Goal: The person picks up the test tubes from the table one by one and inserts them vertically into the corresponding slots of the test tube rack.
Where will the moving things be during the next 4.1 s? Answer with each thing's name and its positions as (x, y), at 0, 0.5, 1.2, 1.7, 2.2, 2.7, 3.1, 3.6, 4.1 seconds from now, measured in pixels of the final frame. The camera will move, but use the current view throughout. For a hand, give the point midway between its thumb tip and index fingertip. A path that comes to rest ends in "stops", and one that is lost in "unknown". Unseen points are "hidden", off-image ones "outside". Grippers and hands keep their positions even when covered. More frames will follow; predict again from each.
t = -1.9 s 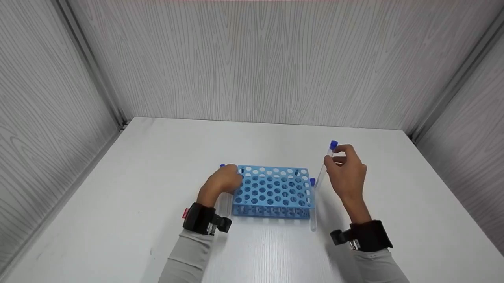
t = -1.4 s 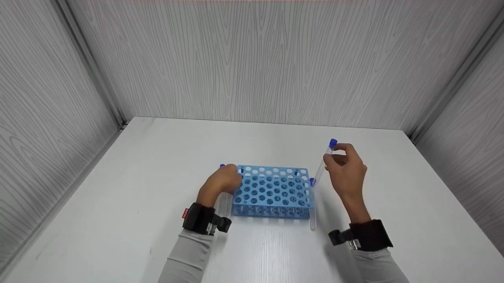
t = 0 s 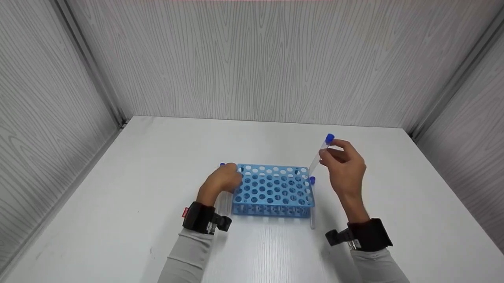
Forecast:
clear test tube with blue cap: (318, 156) (314, 160) (309, 166) stops
right hand: (322, 143) (316, 145) (310, 151) (308, 153) stops

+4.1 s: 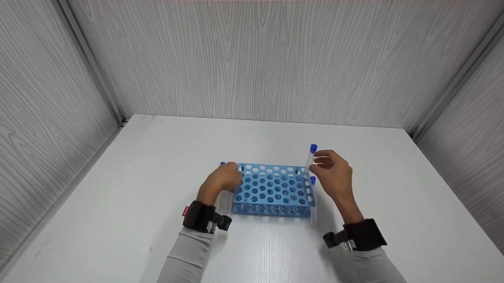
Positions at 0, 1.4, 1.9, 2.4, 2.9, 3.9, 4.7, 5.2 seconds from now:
right hand: (310, 156) (310, 168) (311, 169) (310, 176) (311, 179) (311, 185) stops

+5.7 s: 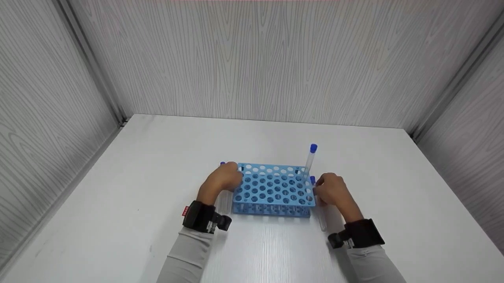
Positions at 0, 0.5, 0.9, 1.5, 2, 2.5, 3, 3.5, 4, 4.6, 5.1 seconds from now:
clear test tube with blue cap: (318, 204) (320, 199) (320, 196) (321, 192) (321, 187) (320, 184) (318, 178) (318, 173) (318, 168) (322, 162) (319, 161)
right hand: (312, 184) (313, 180) (313, 176) (315, 172) (317, 166) (316, 164) (317, 162) (319, 157) (320, 153) (326, 147) (323, 146)

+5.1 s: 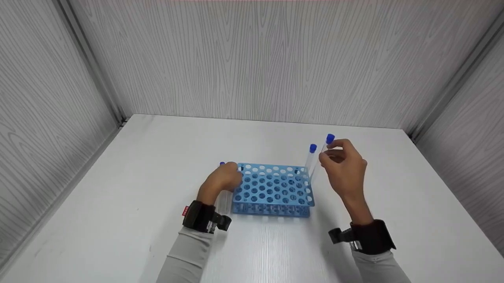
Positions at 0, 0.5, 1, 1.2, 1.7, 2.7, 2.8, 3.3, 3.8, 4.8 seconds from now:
clear test tube with blue cap: (319, 160) (315, 163) (313, 168) (312, 169) (310, 172) stops
right hand: (322, 146) (317, 149) (313, 154) (312, 156) (310, 160) (309, 161) (309, 162) (309, 162) stops

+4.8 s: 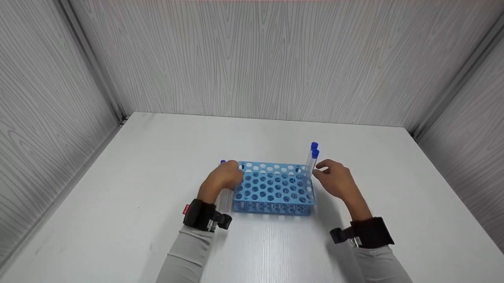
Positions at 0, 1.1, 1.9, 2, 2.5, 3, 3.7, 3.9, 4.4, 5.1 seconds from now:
right hand: (312, 164) (309, 169) (305, 176) stops

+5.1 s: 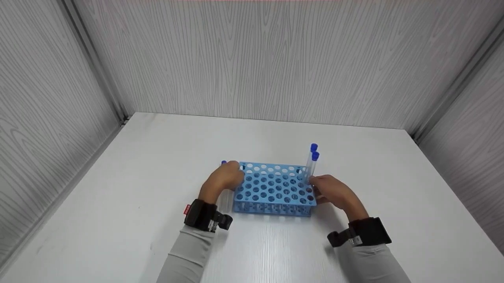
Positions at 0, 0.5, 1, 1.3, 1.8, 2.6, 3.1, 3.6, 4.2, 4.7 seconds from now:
left hand: (237, 167) (237, 168) (235, 160) (234, 160) (226, 160) (214, 168) (214, 175) stops

